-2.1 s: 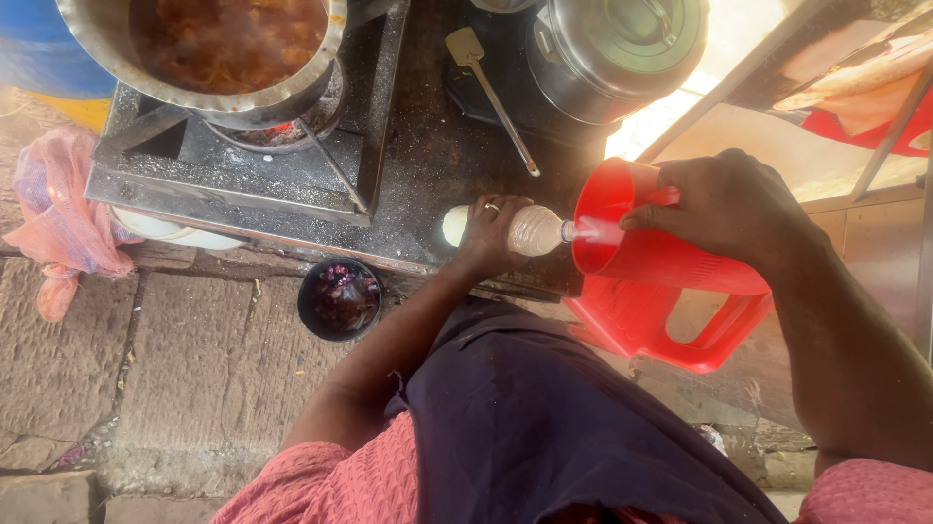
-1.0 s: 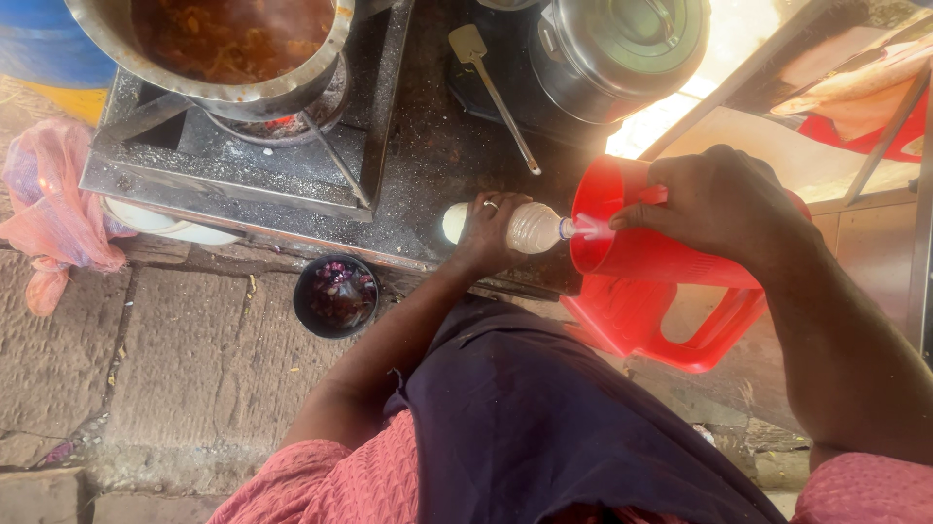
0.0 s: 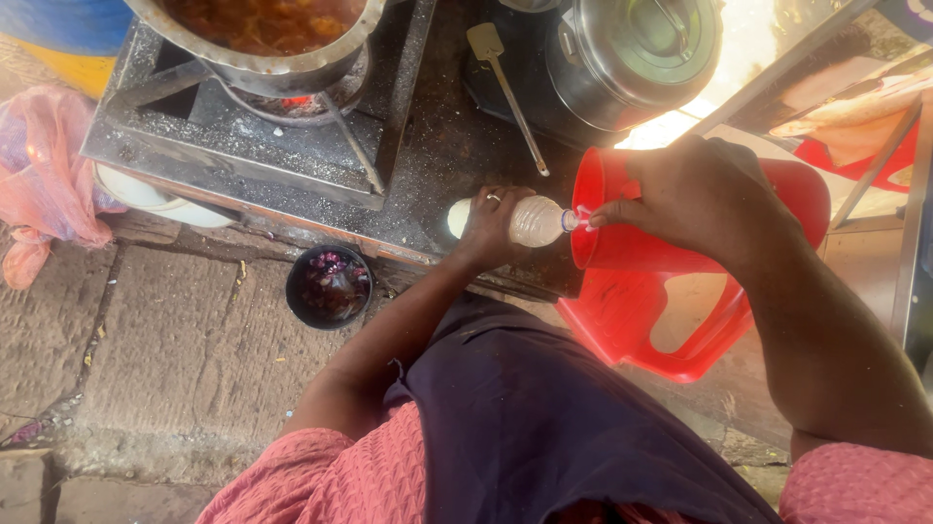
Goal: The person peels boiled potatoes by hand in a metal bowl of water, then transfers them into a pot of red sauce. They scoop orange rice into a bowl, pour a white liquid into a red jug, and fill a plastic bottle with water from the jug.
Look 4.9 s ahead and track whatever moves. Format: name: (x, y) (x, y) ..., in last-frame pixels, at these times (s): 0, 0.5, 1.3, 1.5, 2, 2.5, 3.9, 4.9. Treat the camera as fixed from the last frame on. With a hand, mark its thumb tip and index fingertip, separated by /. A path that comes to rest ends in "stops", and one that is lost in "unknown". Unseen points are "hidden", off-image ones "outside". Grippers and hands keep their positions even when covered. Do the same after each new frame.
red plastic jug: (694, 214) (698, 194) (637, 194) (620, 210) (611, 258) (641, 272) (614, 274) (614, 274)
clear plastic bottle: (512, 220) (511, 215) (504, 206) (509, 208) (499, 215) (498, 217) (498, 217) (512, 333)
blue bottle cap: hidden hidden hidden hidden hidden hidden (679, 323) (626, 378)
left hand: (527, 252)/(529, 190) (526, 248)/(526, 184) (520, 237)/(507, 176) (524, 237)/(510, 178) (514, 250)/(492, 192) (557, 297)/(556, 282) (599, 331)/(498, 296) (558, 383)/(508, 352)
right hand: (601, 216)/(616, 176) (571, 223)/(631, 193) (594, 193)/(631, 159) (664, 232)/(677, 225) (645, 294)/(650, 294) (681, 309)/(682, 303) (678, 327)/(668, 316) (624, 392)/(609, 365)

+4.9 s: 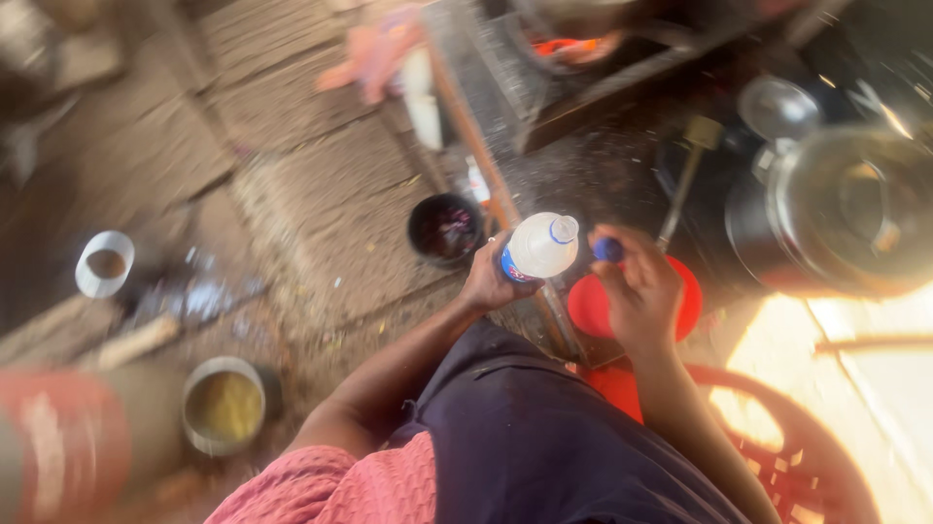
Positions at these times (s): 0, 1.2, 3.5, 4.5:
red plastic jug: (634, 300) hidden hidden (29, 406)
clear plastic bottle: (538, 249) outside outside hidden
blue bottle cap: (606, 250) outside hidden hidden
left hand: (541, 284)/(531, 234) outside (167, 407)/(156, 405) (20, 401)/outside
right hand: (596, 261)/(605, 231) outside unknown

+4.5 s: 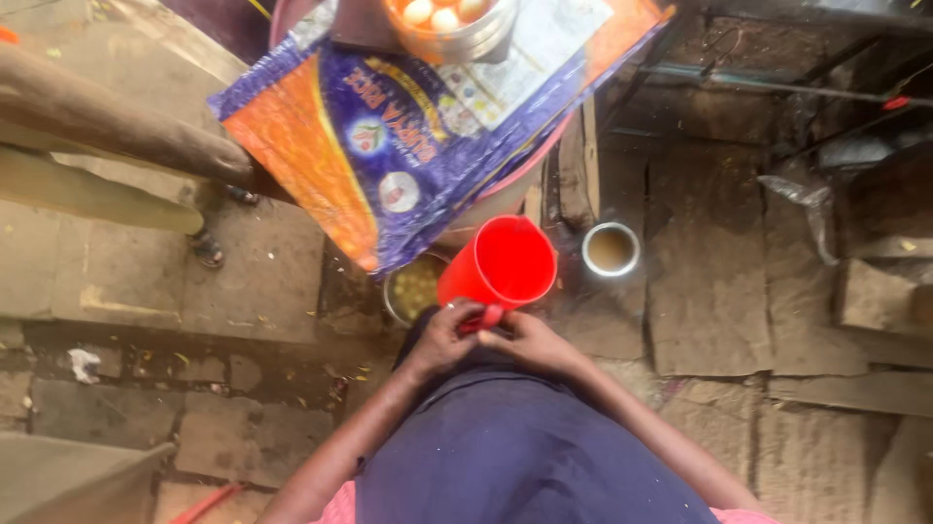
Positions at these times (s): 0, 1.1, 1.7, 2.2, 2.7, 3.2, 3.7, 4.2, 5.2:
red plastic jug: (499, 271) (544, 117) (559, 102) (852, 85) (825, 162) (753, 273) (732, 262) (731, 263) (696, 116)
purple and orange rice sack: (430, 124) (488, 84) (472, 88) (457, 111) (401, 101) (391, 112) (397, 119) (401, 126) (538, 103)
left hand: (485, 337)/(487, 309) (410, 75)/(425, 60) (404, 86)/(416, 66) (487, 186)/(487, 157) (489, 207)/(487, 180) (489, 195)/(486, 174) (474, 200)/(479, 174) (482, 199)/(487, 173) (568, 113)/(557, 118)
right hand: (488, 332)/(483, 317) (529, 141)/(535, 133) (618, 94)/(606, 94) (894, 136)/(869, 148) (856, 185)/(844, 198) (761, 247)/(753, 260) (737, 225)/(732, 243) (733, 216)/(730, 241) (671, 175)/(680, 181)

